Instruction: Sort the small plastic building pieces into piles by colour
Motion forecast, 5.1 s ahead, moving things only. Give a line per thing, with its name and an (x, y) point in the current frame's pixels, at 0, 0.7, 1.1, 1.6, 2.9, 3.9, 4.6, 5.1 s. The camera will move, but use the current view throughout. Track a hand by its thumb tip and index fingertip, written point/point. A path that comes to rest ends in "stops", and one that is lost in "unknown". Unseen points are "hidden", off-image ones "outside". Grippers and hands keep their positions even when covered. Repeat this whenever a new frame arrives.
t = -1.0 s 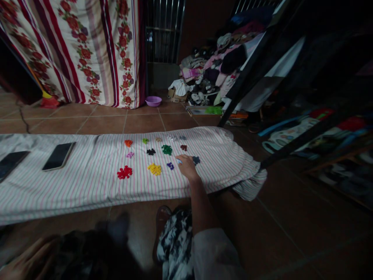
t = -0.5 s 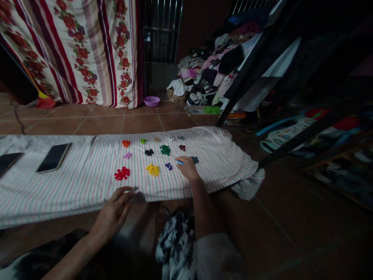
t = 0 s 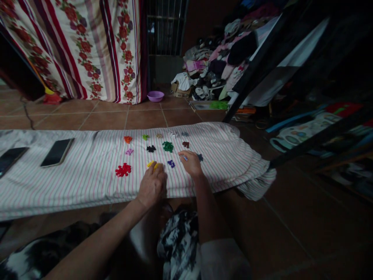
left hand: (164, 179)/(167, 175) (163, 170)/(161, 165) (162, 167)/(163, 165) (153, 166)/(155, 166) (157, 170)/(159, 165) (159, 170)/(159, 163) (158, 170)/(160, 165) (162, 180)/(166, 178)
right hand: (181, 157)/(177, 156) (167, 164)/(163, 160) (166, 166)/(163, 164) (167, 167)/(165, 164) (175, 169)/(169, 166) (170, 168)/(168, 163) (168, 168)/(163, 165) (170, 165)/(164, 164)

